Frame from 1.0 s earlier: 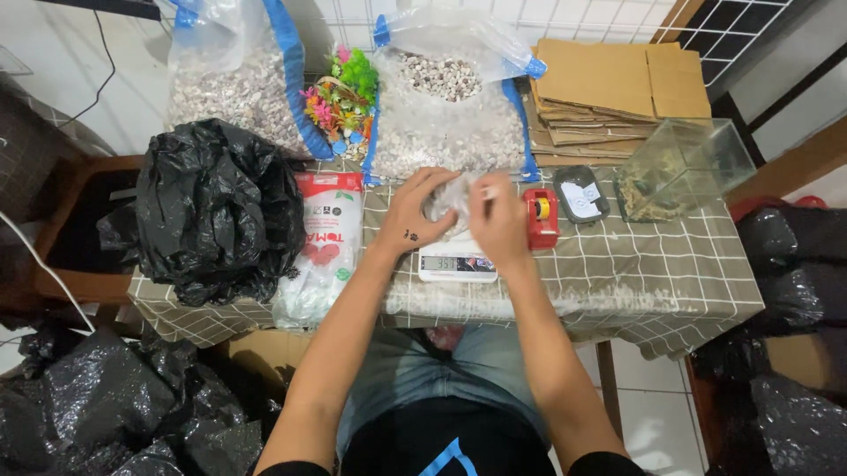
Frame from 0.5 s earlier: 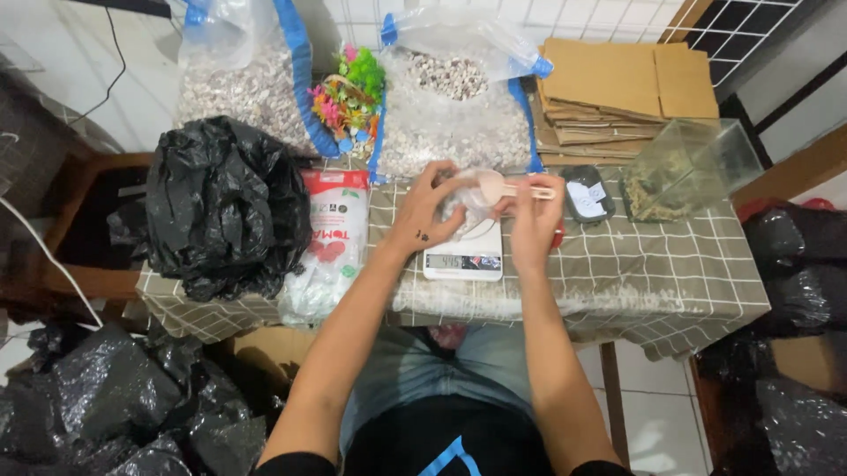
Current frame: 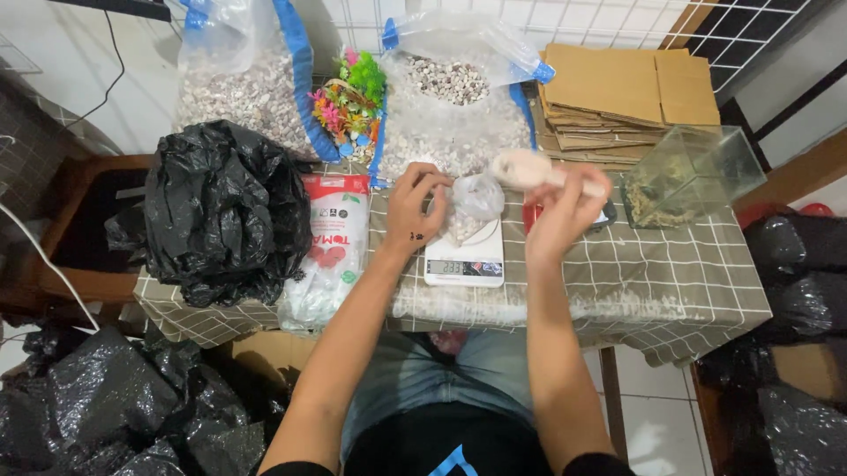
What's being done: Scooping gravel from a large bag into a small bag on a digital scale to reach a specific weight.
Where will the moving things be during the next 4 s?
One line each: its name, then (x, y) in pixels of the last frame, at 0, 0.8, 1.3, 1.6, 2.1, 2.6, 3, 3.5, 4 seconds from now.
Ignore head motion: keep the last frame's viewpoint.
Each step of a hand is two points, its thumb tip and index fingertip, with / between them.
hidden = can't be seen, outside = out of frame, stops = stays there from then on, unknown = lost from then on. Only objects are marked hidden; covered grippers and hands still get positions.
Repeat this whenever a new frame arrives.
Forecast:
pale pink plastic scoop: (529, 169) (512, 151) (528, 161) (527, 163) (522, 124) (514, 96) (505, 36) (511, 7) (497, 26)
small clear bag of gravel: (471, 206) (471, 206) (471, 206) (472, 204) (471, 210) (456, 128) (472, 76) (473, 64) (472, 77)
left hand: (440, 185)/(451, 187) (443, 184)/(451, 179) (455, 191)/(456, 180) (480, 217)/(468, 169) (456, 202)/(460, 191) (439, 119)/(437, 113) (476, 92)/(471, 87) (464, 72)/(460, 74) (469, 81)/(457, 83)
right hand: (578, 169)/(587, 170) (564, 155)/(568, 137) (586, 159)/(588, 148) (583, 156)/(580, 151) (515, 159)/(537, 143) (493, 137)/(488, 121) (494, 77)/(498, 62) (489, 47)/(495, 34) (481, 64)/(488, 47)

